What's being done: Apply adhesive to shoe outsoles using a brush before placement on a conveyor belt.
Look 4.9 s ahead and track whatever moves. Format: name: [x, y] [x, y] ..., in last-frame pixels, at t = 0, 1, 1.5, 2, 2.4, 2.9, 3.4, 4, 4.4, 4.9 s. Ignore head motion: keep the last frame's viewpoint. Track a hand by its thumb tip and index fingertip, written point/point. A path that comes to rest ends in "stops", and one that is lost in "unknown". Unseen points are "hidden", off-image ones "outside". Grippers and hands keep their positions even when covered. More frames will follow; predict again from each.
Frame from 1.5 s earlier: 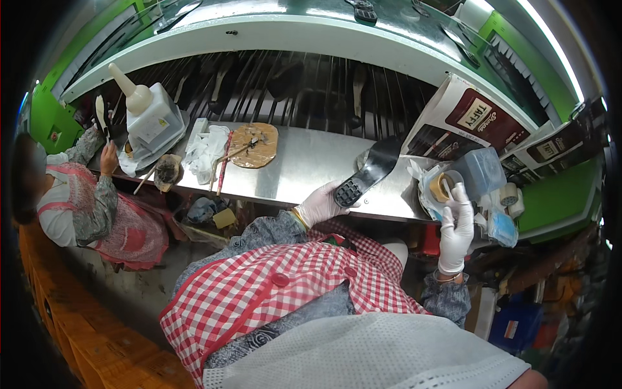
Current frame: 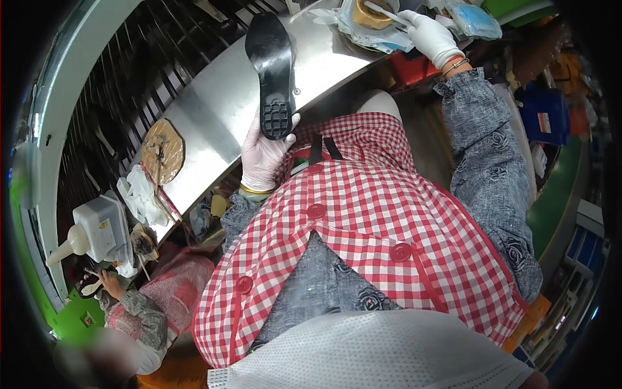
black shoe outsole: [273, 76] [270, 91] [275, 85] [274, 71] [276, 70] [278, 79] [280, 89] [282, 99] [281, 99] [291, 93]
white-handled glue brush: [387, 14] [334, 37] [282, 69] [287, 90] [290, 85] [301, 55] [294, 60] [294, 46] [288, 32] [276, 45]
left hand: [253, 116]/[270, 101] [256, 134]/[271, 116] [258, 120]/[274, 103] [258, 103]/[274, 85] [263, 102]/[276, 82] [265, 113]/[280, 95] [267, 125]/[284, 109] [263, 138]/[280, 123] [260, 142]/[276, 126] [283, 135]/[293, 114]
right hand: [411, 25]/[401, 12] [363, 40]/[347, 37] [330, 68]/[301, 59] [332, 88]/[307, 79] [324, 95]/[314, 82] [330, 71]/[321, 54] [324, 68]/[315, 55] [326, 50]/[317, 41] [322, 29]/[311, 22] [313, 54]/[301, 42]

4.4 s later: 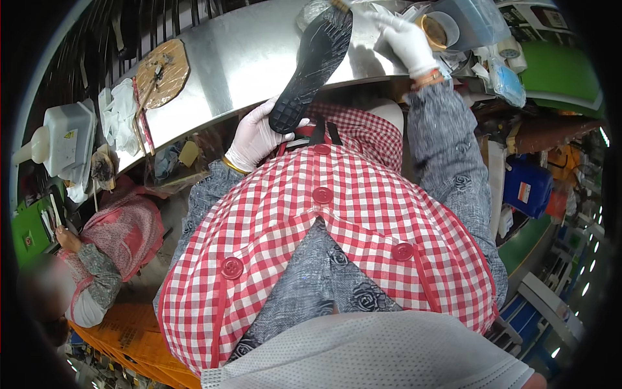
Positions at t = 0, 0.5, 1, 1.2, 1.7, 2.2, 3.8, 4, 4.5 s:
black shoe outsole: [313, 68] [326, 68] [328, 60] [328, 56] [309, 23] [289, 5] [279, 4] stops
white-handled glue brush: [358, 12] [348, 17] [321, 53] [326, 56] [334, 39] [307, 71] [288, 47] [294, 36] [279, 67]
left hand: [271, 101]/[293, 92] [298, 104]/[316, 87] [306, 97]/[320, 77] [307, 90]/[322, 71] [286, 52]/[304, 29] [266, 41]/[282, 8] [249, 33]/[267, 7] [250, 33]/[270, 13] [237, 36]/[253, 26]
right hand: [385, 25]/[377, 13] [368, 43]/[363, 26] [361, 62]/[347, 43] [361, 71]/[350, 55] [369, 68]/[357, 52] [357, 85]/[347, 66] [340, 66]/[325, 48] [348, 60]/[335, 40] [345, 69]/[320, 51]

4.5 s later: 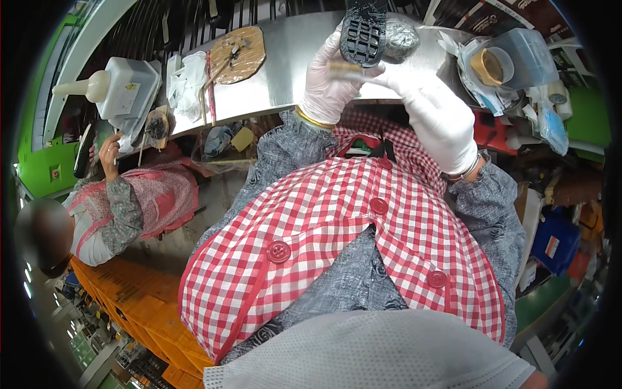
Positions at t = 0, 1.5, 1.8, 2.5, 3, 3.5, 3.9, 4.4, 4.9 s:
black shoe outsole: [365, 18] [394, 58] [391, 67] [376, 67] [368, 54] [374, 59] [385, 64] [377, 63] hidden
white-handled glue brush: [362, 76] [462, 51] [412, 79] [459, 64] [454, 64] [444, 48] [447, 43] [482, 32] [466, 53]
left hand: [323, 37]/[340, 31] [365, 76]/[386, 69] [364, 92]/[382, 83] [333, 90]/[353, 84] [319, 82]/[343, 66] [329, 85]/[353, 70] [343, 86]/[373, 73] [336, 82]/[368, 73] outside
right hand: [420, 92]/[403, 70] [463, 83]/[465, 66] [423, 106]/[423, 91] [451, 78]/[459, 63] [445, 79]/[450, 67] [443, 52]/[453, 38] [443, 39]/[463, 28] [467, 36]/[478, 25] [458, 70]/[461, 58]

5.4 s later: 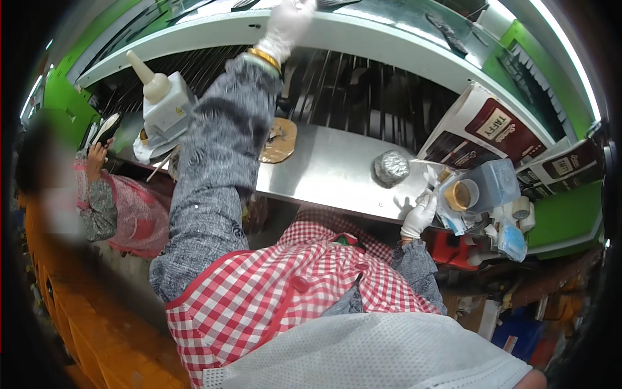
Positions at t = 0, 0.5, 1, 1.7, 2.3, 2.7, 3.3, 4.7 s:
black shoe outsole: [332, 4] [348, 6] [348, 6] hidden hidden hidden hidden hidden
black shoe outsole: hidden outside [269, 8] [384, 178] [389, 185] stops
white-handled glue brush: [436, 186] [444, 201] [437, 193] [437, 182] [399, 152] [467, 193] [461, 198] [387, 199]
left hand: [324, 6]/[330, 1] [274, 6]/[258, 6] outside [360, 201]/[359, 175] [376, 210]/[377, 195] [354, 191]/[372, 198] [350, 193]/[365, 198] [359, 189]/[377, 193]
right hand: [429, 199]/[430, 192] [431, 210]/[431, 204] [426, 204]/[427, 197] [422, 181]/[421, 181] [400, 170]/[405, 165] [464, 194]/[465, 182] [470, 213]/[471, 206] [404, 213]/[401, 198]

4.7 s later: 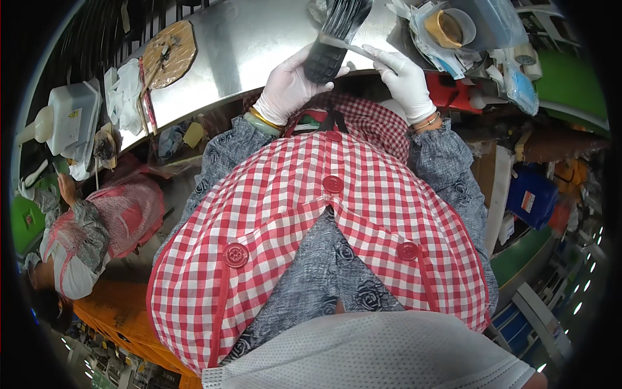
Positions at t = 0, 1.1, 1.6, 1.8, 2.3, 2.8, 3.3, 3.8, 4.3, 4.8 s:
black shoe outsole: [337, 29] [333, 42] [325, 54] [322, 57] [320, 53] [335, 48] [343, 50] [343, 36] [325, 18] [319, 21]
white-handled glue brush: [350, 48] [379, 25] [393, 16] [363, 29] [398, 5] [374, 7] [356, 8] [352, 29] [350, 16] [333, 1]
left hand: [302, 49]/[331, 45] [299, 68]/[326, 62] [283, 80]/[307, 75] [276, 85]/[301, 80] [265, 81]/[291, 79] [288, 78]/[314, 75] [312, 83]/[333, 74] [314, 64]/[336, 52] [299, 37]/[315, 8] [290, 44]/[309, 11]
right hand: [381, 61]/[370, 42] [391, 50]/[389, 37] [401, 39]/[398, 28] [390, 46]/[389, 34] [411, 24]/[402, 9] [395, 26]/[390, 12] [375, 37]/[365, 17] [384, 58]/[374, 38] [389, 50]/[380, 30] [378, 39]/[366, 14]

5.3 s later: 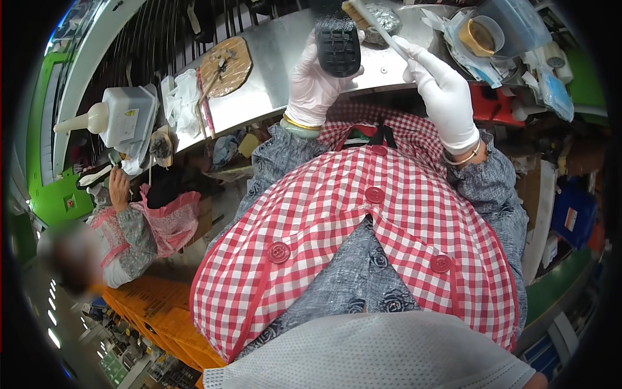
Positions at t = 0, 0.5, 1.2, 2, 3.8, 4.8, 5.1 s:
black shoe outsole: [336, 24] [331, 23] [331, 30] [322, 42] [299, 21] outside hidden
white-handled glue brush: [375, 26] [331, 57] [328, 76] [382, 40] [329, 30] [404, 7] [432, 17]
left hand: [309, 44]/[323, 22] [301, 45]/[317, 26] [297, 41]/[327, 31] [289, 28]/[307, 13] [272, 42]/[291, 26] [185, 65]/[216, 24] unknown
right hand: [408, 71]/[397, 47] [389, 68]/[365, 46] [395, 80]/[370, 63] [392, 68]/[381, 46] [384, 68]/[365, 43] [398, 32]/[392, 20] [421, 40]/[416, 25]

